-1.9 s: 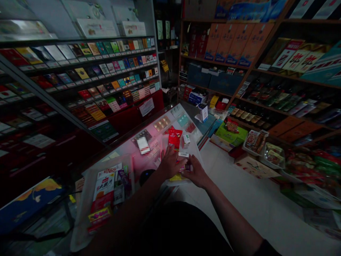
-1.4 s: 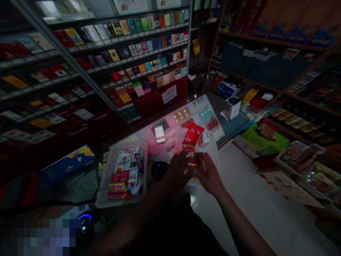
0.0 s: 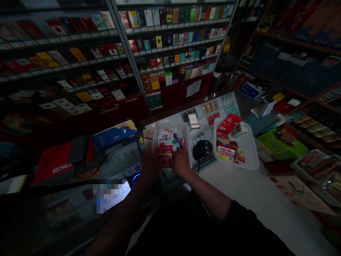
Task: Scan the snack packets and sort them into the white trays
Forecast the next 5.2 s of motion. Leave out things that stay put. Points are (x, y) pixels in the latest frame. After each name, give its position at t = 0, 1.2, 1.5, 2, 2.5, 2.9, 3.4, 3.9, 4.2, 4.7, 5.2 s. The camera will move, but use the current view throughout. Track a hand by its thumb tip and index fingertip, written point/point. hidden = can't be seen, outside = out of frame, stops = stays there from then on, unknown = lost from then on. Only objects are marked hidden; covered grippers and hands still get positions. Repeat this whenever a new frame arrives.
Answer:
yellow and pink snack packet: (165, 156) (181, 136) (186, 131) (197, 127) (200, 129) (201, 130) (199, 133) (204, 130) (215, 131) (233, 137) (233, 139)
right hand: (171, 158)/(172, 156) (194, 133)/(191, 131) (200, 130)/(196, 127) (203, 135)/(210, 124) (203, 142)/(213, 128) (203, 143)/(213, 129) (202, 143)/(211, 131) (209, 142)/(218, 130) (222, 142)/(230, 131) (244, 144)/(247, 136) (242, 145)/(245, 138)

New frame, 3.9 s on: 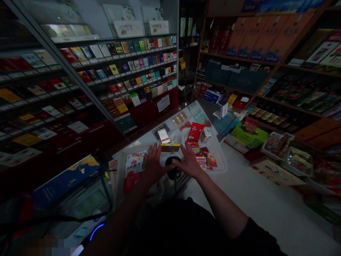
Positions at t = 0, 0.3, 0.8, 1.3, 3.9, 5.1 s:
yellow and pink snack packet: (170, 147) (180, 146) (198, 146) (199, 148) (202, 148) (202, 148)
red and white snack pouch: (133, 171) (133, 171) (133, 171) (133, 171) (136, 172) (161, 149)
left hand: (172, 164)/(160, 145) (183, 162)/(171, 142) (202, 162)/(192, 142) (204, 162)/(198, 144) (125, 183)/(128, 178) (147, 156)/(147, 158)
right hand: (172, 162)/(180, 144) (184, 158)/(191, 142) (205, 154)/(208, 143) (206, 153)/(209, 144) (137, 170)/(138, 174) (169, 151)/(169, 152)

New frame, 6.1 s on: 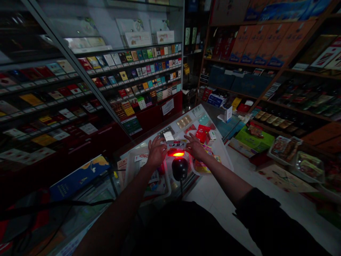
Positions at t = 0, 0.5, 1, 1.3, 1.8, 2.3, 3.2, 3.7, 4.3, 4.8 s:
red and white snack pouch: (176, 147) (188, 142) (202, 147) (204, 148) (203, 146) (202, 148) (206, 146) stops
left hand: (167, 150)/(167, 152) (180, 144)/(180, 146) (197, 146)/(197, 148) (199, 147)/(199, 149) (199, 148)/(198, 147) (178, 156)/(178, 156) (139, 182)/(138, 176) unknown
right hand: (185, 149)/(185, 151) (198, 144)/(197, 144) (214, 147)/(211, 148) (215, 149)/(213, 150) (215, 147)/(214, 147) (208, 147)/(207, 147) (161, 172)/(160, 172) (155, 180)/(155, 178) (157, 178)/(155, 176) (158, 169)/(158, 173)

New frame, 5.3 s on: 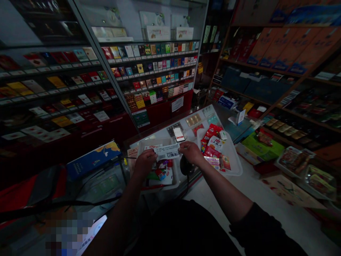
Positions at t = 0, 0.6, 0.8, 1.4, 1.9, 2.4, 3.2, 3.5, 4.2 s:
silver snack packet with dark lettering: (168, 152) (186, 145) (190, 145) (191, 147) (191, 148) (193, 146) (211, 145) (212, 148) (213, 149)
left hand: (157, 155)/(157, 158) (176, 145)/(177, 147) (180, 145)/(180, 147) (183, 147)/(183, 149) (183, 149)/(183, 150) (185, 146)/(186, 148) (204, 142)/(203, 144) (206, 144)/(204, 145) (209, 145)/(207, 144)
right hand: (180, 149)/(180, 152) (198, 143)/(197, 144) (201, 143)/(200, 145) (204, 146)/(202, 147) (203, 147)/(202, 148) (207, 146)/(205, 146) (223, 146)/(221, 148) (224, 149)/(223, 151) (224, 147)/(223, 147)

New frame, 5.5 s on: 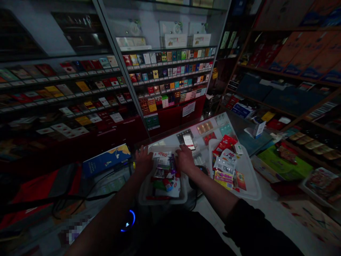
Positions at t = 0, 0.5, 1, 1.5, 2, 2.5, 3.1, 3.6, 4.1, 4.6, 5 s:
white snack packet with red lettering: (162, 154) (162, 157) (163, 157) (163, 156) (166, 153) (174, 153) (187, 155) (191, 158) (192, 159) (200, 156) (213, 157)
left hand: (152, 160)/(152, 155) (153, 155)/(154, 154) (154, 153)/(154, 152) (153, 153)/(154, 154) (156, 154)/(157, 154) (164, 153)/(164, 154) (178, 153)/(177, 156) (182, 156)/(182, 158) (184, 156)/(183, 158) (193, 153)/(193, 156) (207, 153)/(206, 155)
right hand: (176, 157)/(176, 153) (169, 156)/(169, 156) (169, 155)/(169, 154) (170, 153)/(170, 154) (176, 152)/(176, 153) (186, 153)/(185, 154) (200, 155)/(198, 155) (205, 158)/(203, 159) (205, 160)/(203, 160) (214, 157)/(213, 157) (227, 157)/(225, 158)

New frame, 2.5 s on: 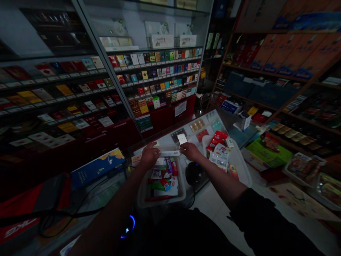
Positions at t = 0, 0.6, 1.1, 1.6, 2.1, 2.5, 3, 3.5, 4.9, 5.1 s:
white snack packet with red lettering: (170, 153) (182, 153) (187, 156) (188, 157) (195, 153) (207, 153) (216, 158) (217, 158) (219, 160) (219, 160)
left hand: (159, 154)/(160, 154) (173, 152)/(173, 155) (178, 154)/(178, 157) (179, 154)/(179, 157) (189, 150)/(188, 153) (201, 149)/(200, 151) (211, 152)/(209, 154) (212, 152)/(211, 154) (164, 172)/(165, 168) (156, 179)/(159, 174)
right hand: (181, 151)/(180, 153) (195, 152)/(193, 152) (199, 154)/(198, 155) (200, 156)/(198, 157) (208, 152)/(207, 153) (220, 151)/(219, 152) (230, 157)/(228, 157) (232, 159)/(229, 159) (196, 158)/(195, 157) (185, 167)/(184, 165)

